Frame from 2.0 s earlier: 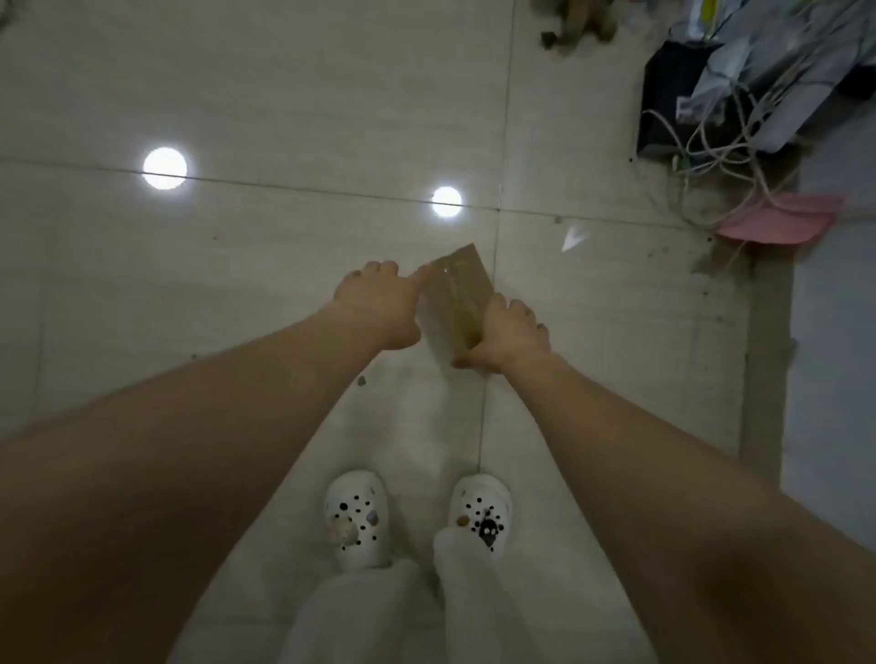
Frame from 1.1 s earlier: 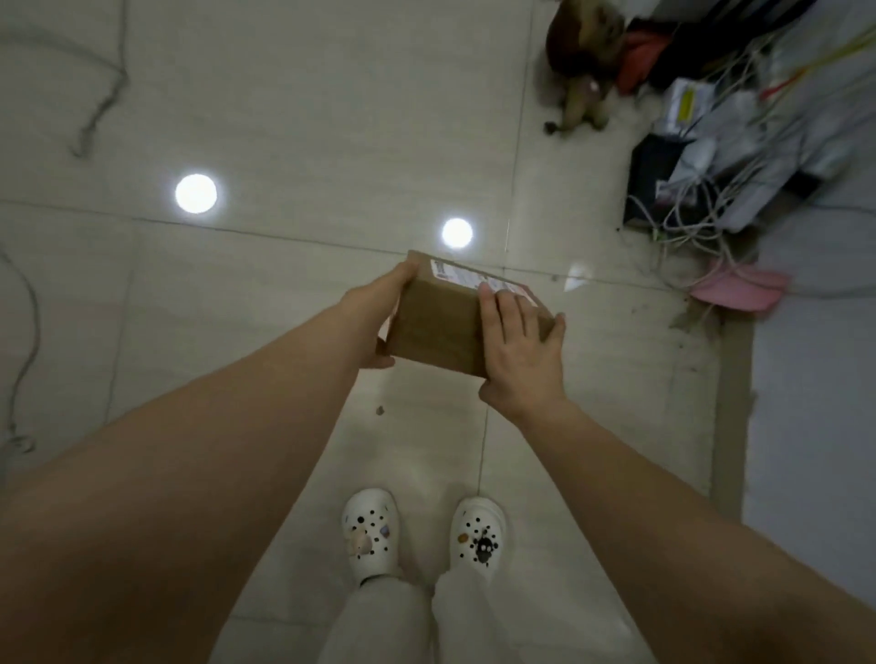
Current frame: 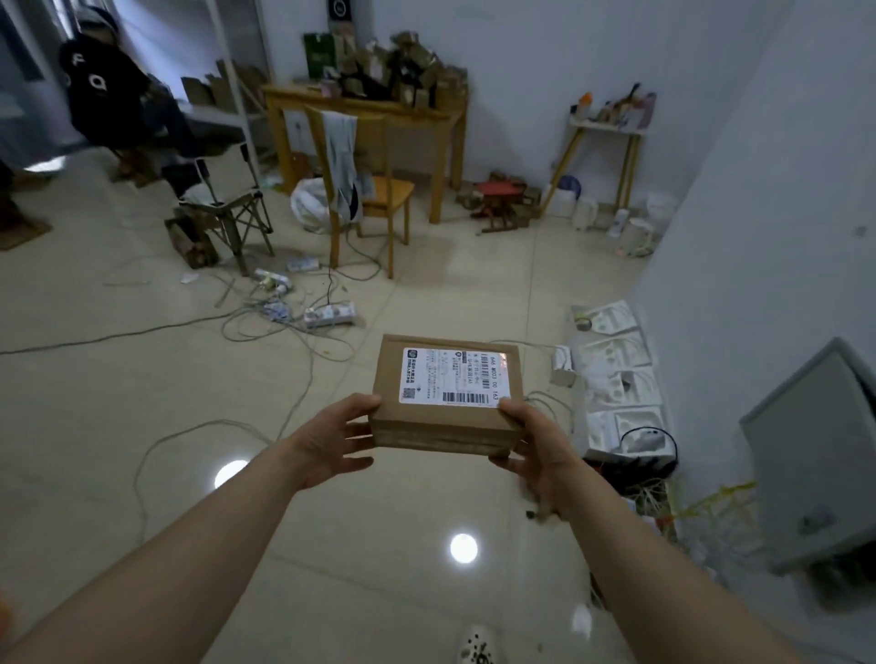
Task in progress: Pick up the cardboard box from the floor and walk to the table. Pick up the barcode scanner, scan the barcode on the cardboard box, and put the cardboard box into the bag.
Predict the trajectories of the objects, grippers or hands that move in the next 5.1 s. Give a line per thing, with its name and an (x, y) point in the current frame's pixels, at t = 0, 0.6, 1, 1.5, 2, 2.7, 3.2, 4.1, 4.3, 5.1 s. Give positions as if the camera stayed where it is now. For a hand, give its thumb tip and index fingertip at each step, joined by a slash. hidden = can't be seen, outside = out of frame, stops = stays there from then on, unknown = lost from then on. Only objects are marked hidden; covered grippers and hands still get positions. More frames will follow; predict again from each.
flat cardboard box with white shipping label: (448, 393) (476, 247) (455, 154) (477, 105) (459, 73) (435, 63) (394, 66) (322, 61) (317, 65) (299, 85)
left hand: (382, 405)/(391, 412) (459, 253)/(459, 264) (448, 157)/(447, 181) (470, 121)/(466, 135) (455, 91)/(450, 103) (430, 81)/(419, 89) (392, 79)/(383, 83) (325, 69)/(315, 72) (322, 72)/(311, 73) (308, 89)/(296, 92)
right hand: (492, 406)/(491, 407) (502, 241)/(492, 235) (469, 178)/(471, 199) (487, 134)/(483, 142) (468, 106)/(465, 108) (440, 84)/(438, 91) (415, 80)/(412, 83) (345, 75)/(345, 77) (339, 80)/(340, 78) (324, 77)/(324, 76)

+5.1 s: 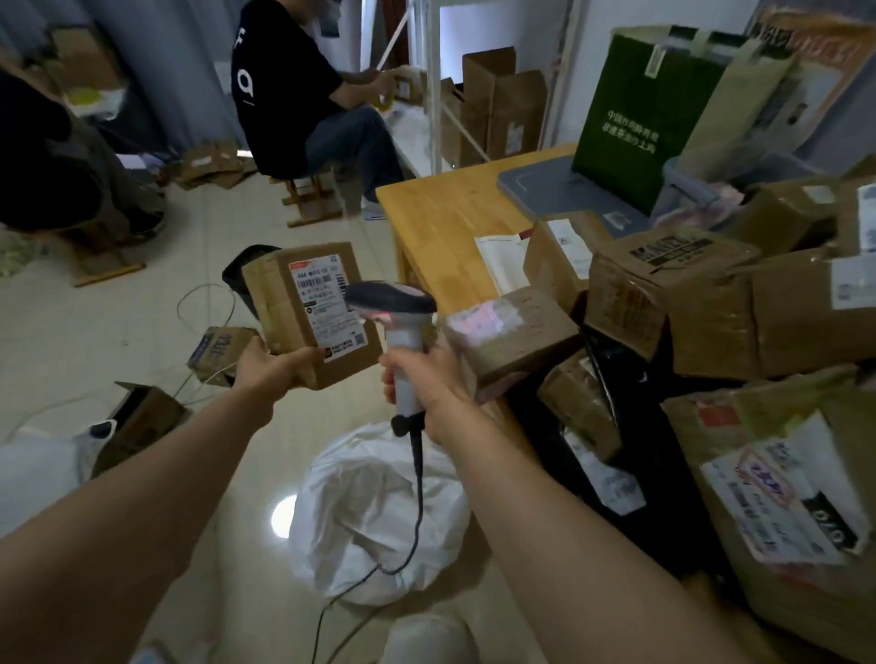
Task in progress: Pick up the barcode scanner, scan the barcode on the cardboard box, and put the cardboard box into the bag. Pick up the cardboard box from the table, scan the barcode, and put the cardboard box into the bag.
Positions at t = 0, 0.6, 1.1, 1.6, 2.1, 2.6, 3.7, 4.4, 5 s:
flat cardboard box with white shipping label: (313, 314) (366, 412) (395, 474) (395, 465) (392, 461) (368, 456) (353, 540) stops
gray and black barcode scanner: (400, 333) (406, 505) (373, 606) (378, 590) (371, 580) (384, 570) (476, 585) (491, 567) (463, 590)
small cardboard box with pink patches: (509, 340) (509, 340) (509, 340) (509, 340) (509, 340) (509, 340) (485, 358) (417, 423) (398, 534)
left hand: (323, 350)/(289, 335) (353, 458)/(347, 431) (363, 531)/(365, 481) (366, 516)/(363, 466) (363, 510)/(360, 464) (354, 494)/(346, 483) (488, 412)/(428, 344) (399, 427)/(420, 414) (351, 542)/(379, 492)
right hand: (382, 363)/(386, 354) (390, 517)/(395, 509) (355, 600)/(366, 609) (363, 594)/(368, 600) (356, 582)/(360, 591) (363, 566)/(373, 575) (452, 545)/(454, 561) (459, 531)/(462, 539) (434, 566)/(455, 556)

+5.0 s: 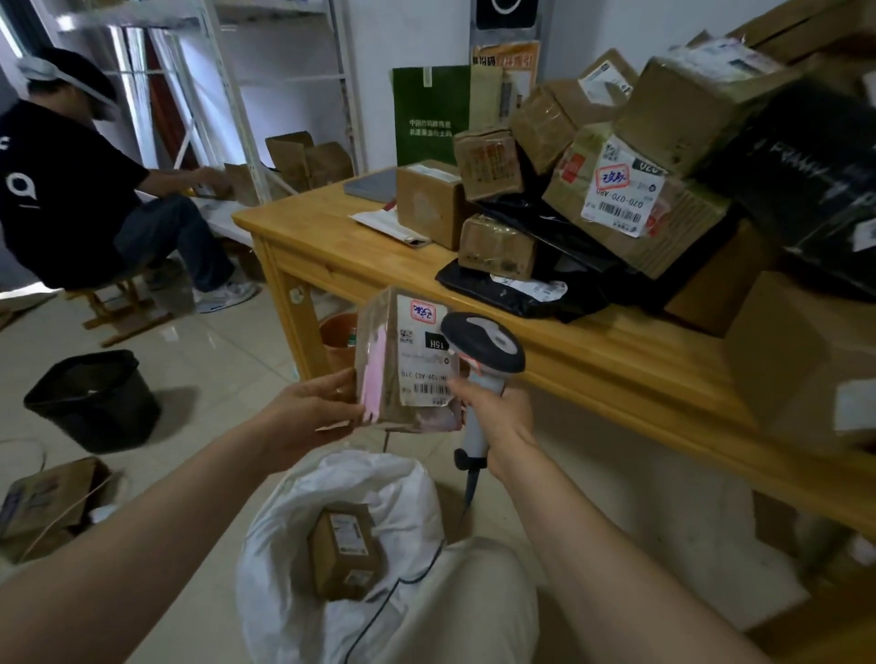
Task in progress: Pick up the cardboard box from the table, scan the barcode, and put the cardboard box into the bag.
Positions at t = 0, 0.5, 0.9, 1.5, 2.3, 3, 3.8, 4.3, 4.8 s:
gray and black barcode scanner: (483, 372) (432, 394) (418, 421) (377, 447) (376, 444) (443, 455) (556, 348) (786, 232) (808, 223)
small cardboard box with pink patches: (408, 361) (369, 391) (317, 365) (289, 409) (289, 431) (346, 523) (368, 535) stops
taped cardboard box with blue-marked 070 label: (698, 103) (698, 103) (698, 103) (698, 103) (698, 103) (698, 103) (698, 103) (721, 81) (727, 64)
left hand: (363, 415)/(367, 375) (362, 389)/(359, 385) (299, 332)/(276, 331) (298, 353)/(289, 346) (290, 379)/(278, 378) (332, 501)/(330, 505) (483, 291)/(450, 255) (722, 128)/(625, 56) (740, 102)/(634, 21)
right hand: (449, 379)/(461, 374) (393, 409)/(414, 395) (395, 450)/(405, 439) (381, 485)/(378, 460) (355, 481)/(367, 449) (417, 456)/(418, 456) (504, 366)/(517, 356) (707, 247)/(716, 239) (731, 247)/(741, 236)

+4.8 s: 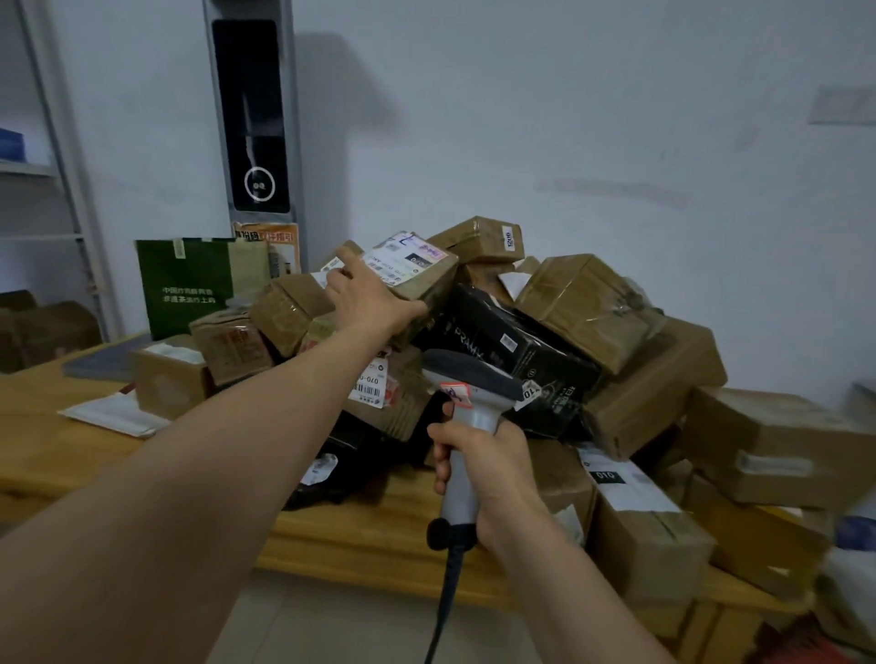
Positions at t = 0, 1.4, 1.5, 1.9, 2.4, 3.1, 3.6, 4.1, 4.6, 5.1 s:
gray and black barcode scanner: (472, 408) (174, 625) outside outside outside outside outside outside (436, 554) (692, 450)
taped cardboard box with blue-marked 070 label: (407, 278) outside outside outside outside outside outside outside stops
left hand: (423, 303)/(334, 245) outside outside outside outside outside outside outside (363, 483)/(349, 424) (611, 320)/(561, 236)
right hand: (429, 433)/(433, 424) outside outside outside outside outside outside outside (383, 569)/(388, 592) (620, 445)/(624, 457)

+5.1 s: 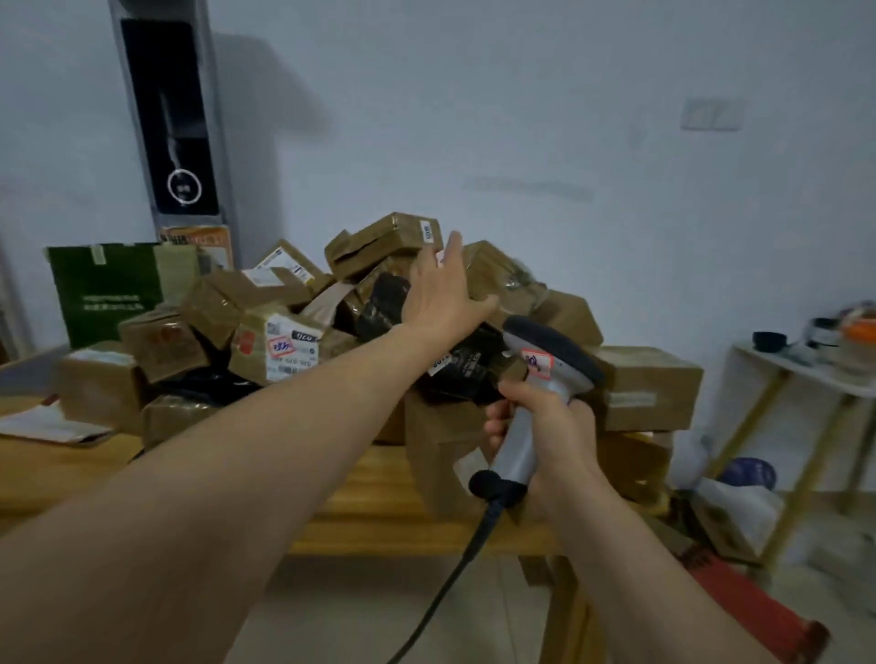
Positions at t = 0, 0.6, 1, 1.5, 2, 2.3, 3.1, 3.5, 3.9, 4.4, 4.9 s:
gray and black barcode scanner: (545, 383) (575, 379) (574, 372) (374, 335) (126, 474) (30, 583) (26, 608) (25, 611) (22, 640) outside outside
taped cardboard box with yellowish 032 label: (500, 278) (492, 284) (490, 223) (259, 292) outside outside outside outside outside outside outside
left hand: (496, 294)/(453, 227) (538, 309)/(518, 227) (526, 267)/(477, 181) (294, 377)/(215, 274) outside outside outside outside outside outside outside
right hand: (494, 385)/(500, 396) (530, 385)/(532, 392) (522, 372)/(525, 381) (315, 331)/(353, 315) (61, 525)/(89, 528) outside outside/(25, 621) outside/(36, 630) outside outside outside

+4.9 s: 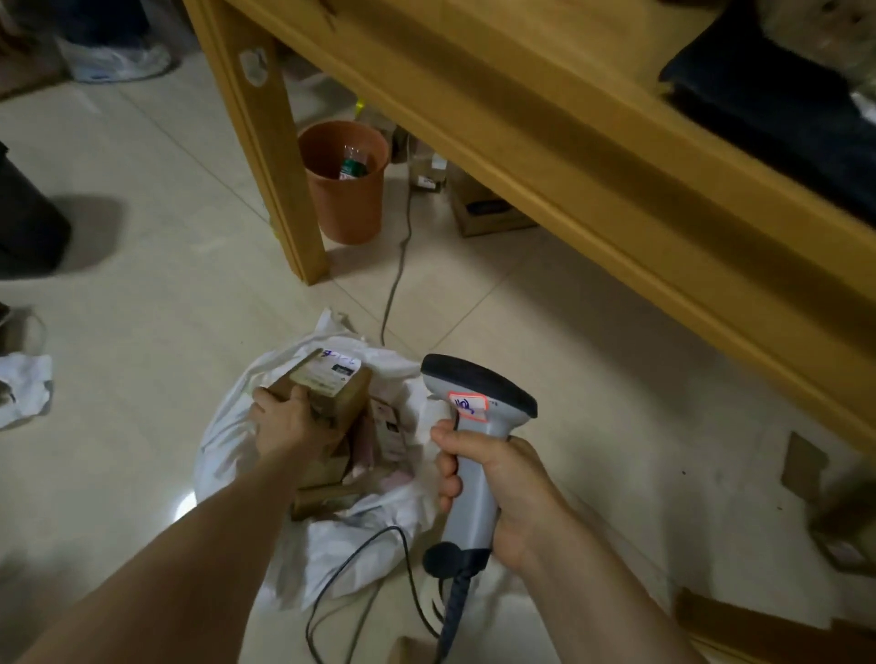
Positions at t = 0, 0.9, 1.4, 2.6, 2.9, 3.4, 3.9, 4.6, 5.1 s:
gray and black barcode scanner: (478, 424) (599, 538) hidden hidden hidden hidden hidden hidden hidden
taped cardboard box with yellowish 032 label: (322, 393) (302, 437) stops
left hand: (347, 424)/(300, 392) (424, 402)/(382, 332) unknown
right hand: (424, 443)/(438, 443) (515, 511)/(524, 557) unknown

